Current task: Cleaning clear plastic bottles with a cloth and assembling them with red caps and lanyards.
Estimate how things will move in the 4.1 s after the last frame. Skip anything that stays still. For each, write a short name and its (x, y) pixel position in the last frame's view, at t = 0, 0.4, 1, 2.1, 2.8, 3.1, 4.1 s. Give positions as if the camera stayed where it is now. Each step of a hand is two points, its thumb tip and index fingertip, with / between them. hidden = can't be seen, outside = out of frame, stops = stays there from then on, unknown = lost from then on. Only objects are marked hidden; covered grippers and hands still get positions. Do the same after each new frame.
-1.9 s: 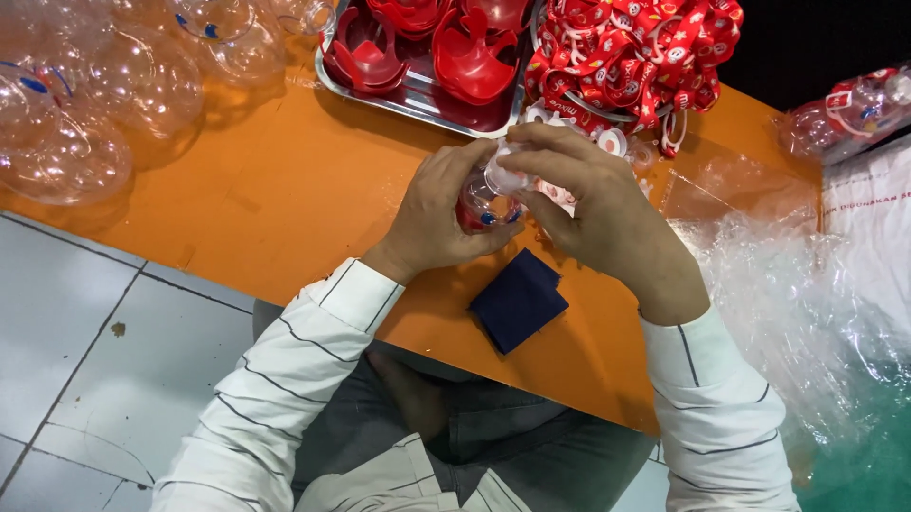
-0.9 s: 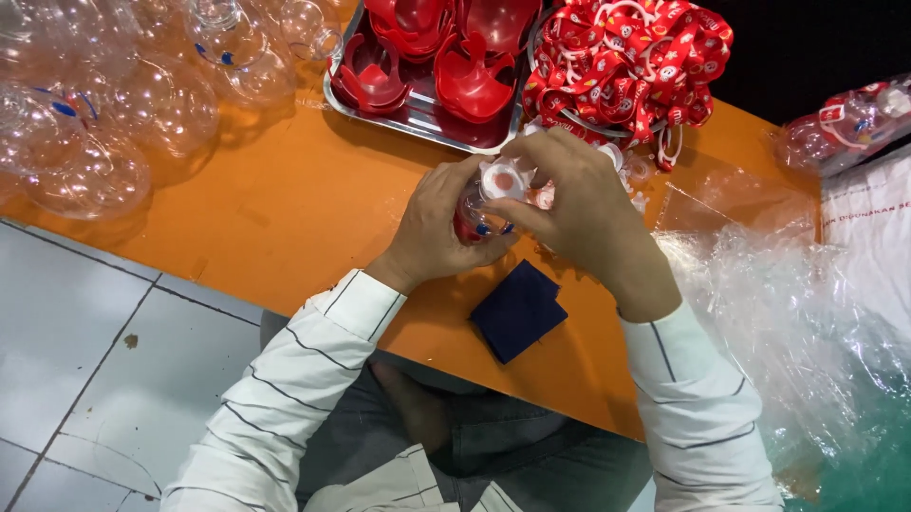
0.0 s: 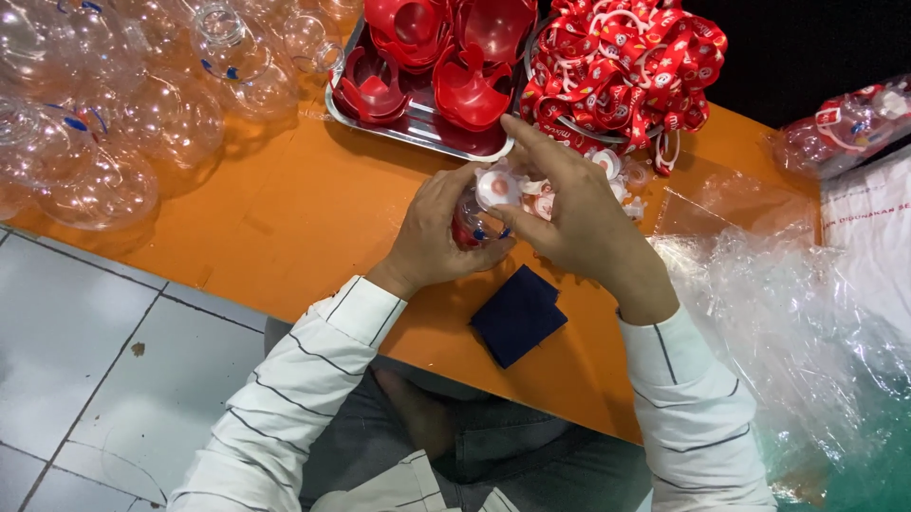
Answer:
clear plastic bottle with red cape: (477, 220) (475, 220) (483, 220) (487, 232) (493, 227) (497, 220) (503, 212)
white crown-shaped cap: (498, 189) (500, 189) (502, 190) (515, 207) (561, 187) (593, 290) (602, 294)
left hand: (513, 241)/(491, 169) (509, 243)/(493, 170) (499, 242)/(467, 147) (519, 256)/(496, 194) (521, 251)/(497, 191) (524, 256)/(497, 173) (494, 112)/(504, 110)
right hand: (492, 210)/(503, 117) (486, 206)/(498, 121) (520, 221)/(551, 152) (518, 227)/(481, 211) (541, 205)/(532, 161) (583, 312)/(587, 263) (628, 113)/(647, 101)

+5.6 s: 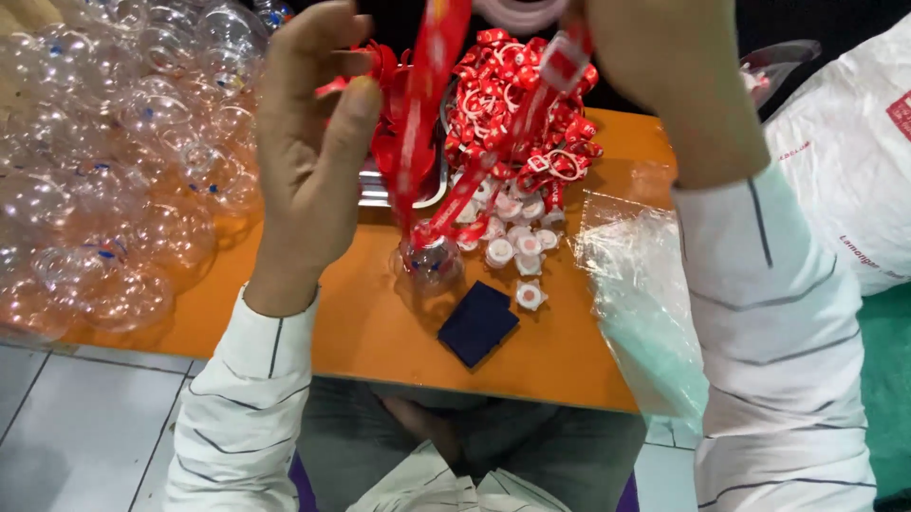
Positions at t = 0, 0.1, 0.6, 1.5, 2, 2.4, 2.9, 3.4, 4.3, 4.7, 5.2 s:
red lanyard with pink ring: (477, 107) (476, 167) (478, 291) (471, 297) (481, 272) (488, 257) (493, 257) (502, 256) (532, 230) (517, 220) (518, 259)
left hand: (370, 93)/(361, 27) (433, 141)/(432, 73) (430, 258)/(445, 272) (424, 306)/(439, 282) (471, 305)/(468, 291) (440, 272)/(450, 252) (463, 273)/(449, 256) (463, 277)/(457, 246) (398, 254)/(398, 233) (345, 261)/(326, 229) (382, 303)/(396, 303)
right hand: outside/(553, 30) (533, 31)/(529, 79) (535, 212)/(530, 263) (530, 258)/(527, 278) (530, 223)/(518, 245) (549, 208)/(537, 232) (558, 205)/(545, 227) (576, 201)/(569, 227) (653, 174)/(639, 199) (652, 179)/(642, 202) (621, 193)/(611, 223)

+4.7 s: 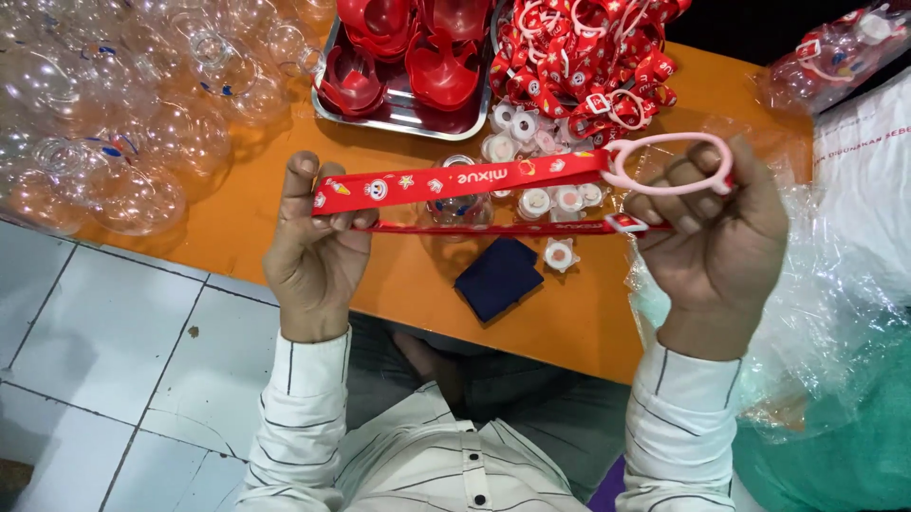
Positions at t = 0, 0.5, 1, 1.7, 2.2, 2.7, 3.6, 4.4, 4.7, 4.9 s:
red lanyard with pink ring: (548, 182) (543, 229) (480, 222) (453, 220) (477, 255) (483, 266) (460, 247) (457, 245) (455, 251) (450, 255)
left hand: (335, 216)/(313, 175) (379, 265)/(396, 265) (322, 255)/(334, 253) (296, 238)/(306, 232) (350, 258)/(363, 255) (442, 269)/(472, 226) (457, 188)/(459, 189) (443, 170)/(441, 176) (443, 157)/(438, 165) (440, 149)/(437, 158)
right hand: (735, 141)/(715, 172) (691, 157)/(669, 195) (634, 176)/(590, 176) (605, 197)/(574, 155) (613, 200)/(555, 170) (554, 220)/(503, 206) (479, 198)/(477, 205) (480, 176)/(487, 188) (490, 163)/(499, 176) (496, 164)/(500, 178)

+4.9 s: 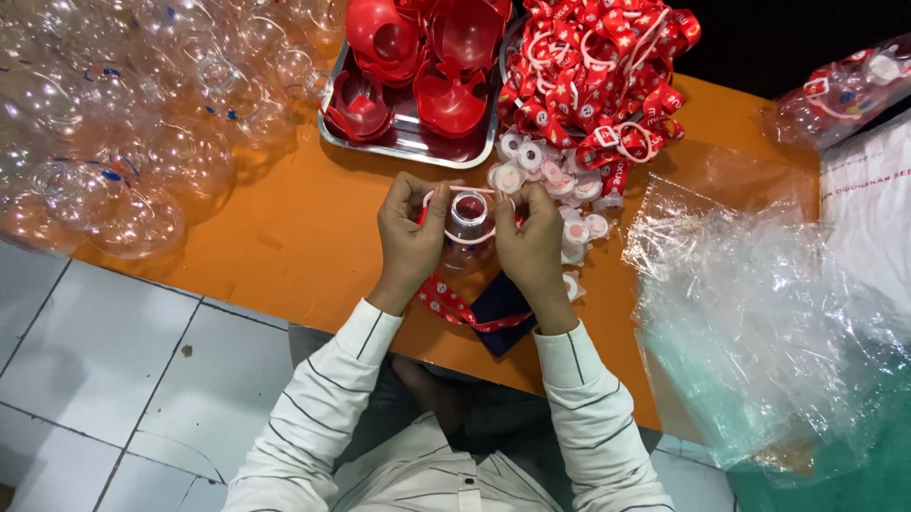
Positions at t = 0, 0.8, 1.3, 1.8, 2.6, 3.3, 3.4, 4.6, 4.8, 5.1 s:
clear plastic bottle with red cape: (467, 232) (467, 232) (468, 241) (473, 259) (459, 279) (475, 291) (469, 291) (471, 268) (469, 268) (461, 267)
red lanyard with pink ring: (455, 292) (455, 298) (453, 303) (447, 305) (438, 314) (452, 315) (455, 316) (464, 317) (481, 320) (481, 321)
left hand: (448, 186)/(445, 195) (432, 203)/(430, 213) (435, 208)/(433, 214) (433, 219)/(424, 224) (424, 230)/(420, 247) (467, 226)/(465, 223) (470, 229)/(468, 224) (480, 277)/(457, 206) (485, 283)/(460, 207) (489, 284)/(461, 211)
right hand: (503, 199)/(507, 212) (508, 217)/(506, 226) (499, 216)/(501, 222) (498, 220)/(498, 223) (484, 227)/(481, 226) (474, 229)/(470, 221) (465, 239)/(470, 225) (519, 231)/(513, 221) (558, 280)/(569, 272) (549, 309)/(567, 304)

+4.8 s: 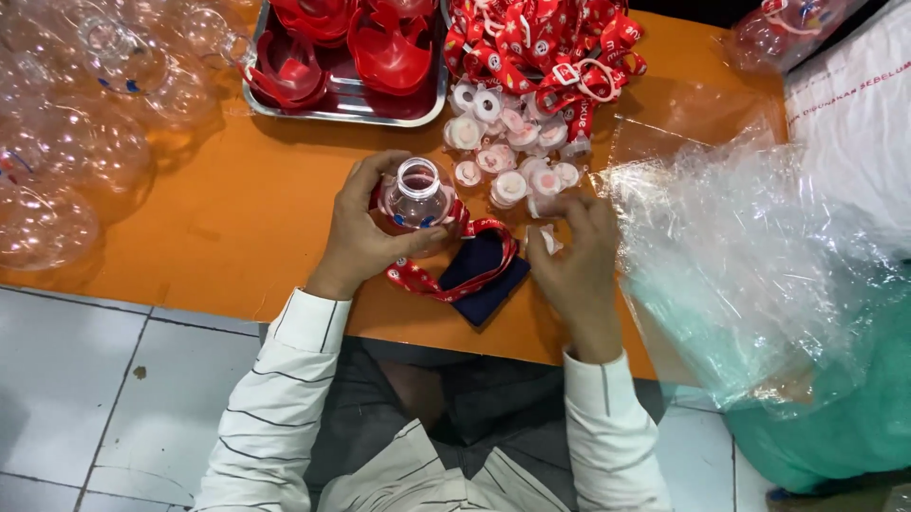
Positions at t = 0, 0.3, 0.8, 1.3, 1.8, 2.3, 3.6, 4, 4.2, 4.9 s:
clear plastic bottle with red cape: (416, 201) (413, 202) (412, 207) (399, 208) (397, 209) (398, 211) (405, 203) (410, 207) (413, 208) (414, 226)
white crown-shaped cap: (545, 242) (540, 242) (495, 210) (435, 174) (433, 176) (431, 178) (429, 164) (427, 169) (426, 168) (378, 186)
red lanyard with pink ring: (448, 280) (449, 282) (440, 285) (434, 285) (433, 287) (433, 287) (433, 292) (435, 289) (439, 288) (432, 292)
left hand: (448, 237)/(409, 153) (453, 239)/(410, 158) (447, 237)/(408, 168) (444, 233)/(407, 166) (437, 232)/(402, 165) (442, 234)/(405, 164) (438, 225)/(398, 166) (440, 237)/(401, 168) (438, 238)/(402, 168) (424, 266)/(389, 196)
right hand: (530, 227)/(541, 216) (524, 263)/(543, 255) (472, 236)/(489, 197) (418, 200)/(389, 158) (398, 218)/(412, 136) (380, 199)/(388, 104) (388, 215)/(422, 123) (417, 246)/(453, 167) (443, 251)/(461, 188) (488, 223)/(461, 215)

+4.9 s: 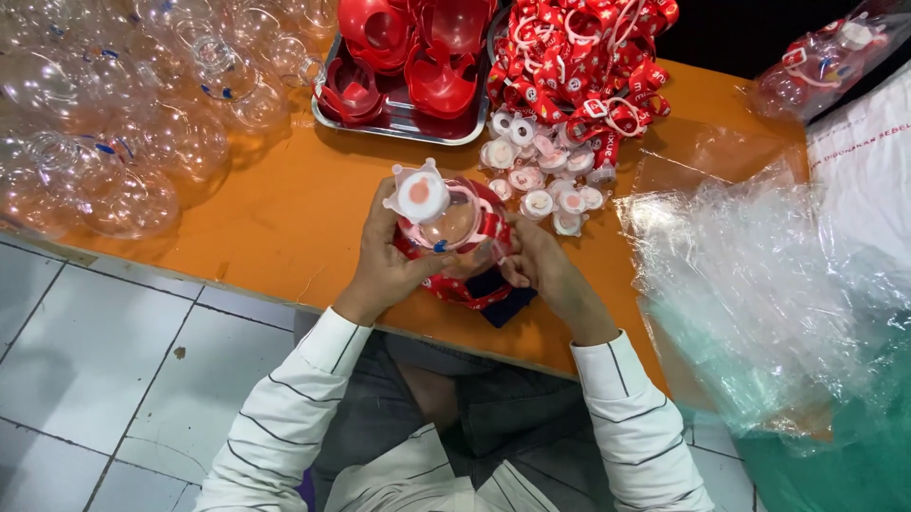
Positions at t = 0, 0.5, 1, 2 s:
clear plastic bottle with red cape: (450, 223) (493, 218) (492, 210) (461, 197)
white crown-shaped cap: (419, 193) (458, 286) (467, 288) hidden
red lanyard with pink ring: (460, 286) (503, 274) (436, 235) (453, 287)
left hand: (457, 258)/(432, 195) (471, 244)/(482, 202) (452, 266)/(447, 171) (449, 259)/(424, 155)
right hand: (515, 230)/(491, 223) (551, 168)/(485, 189) (520, 190)/(488, 174) (446, 250)/(488, 137)

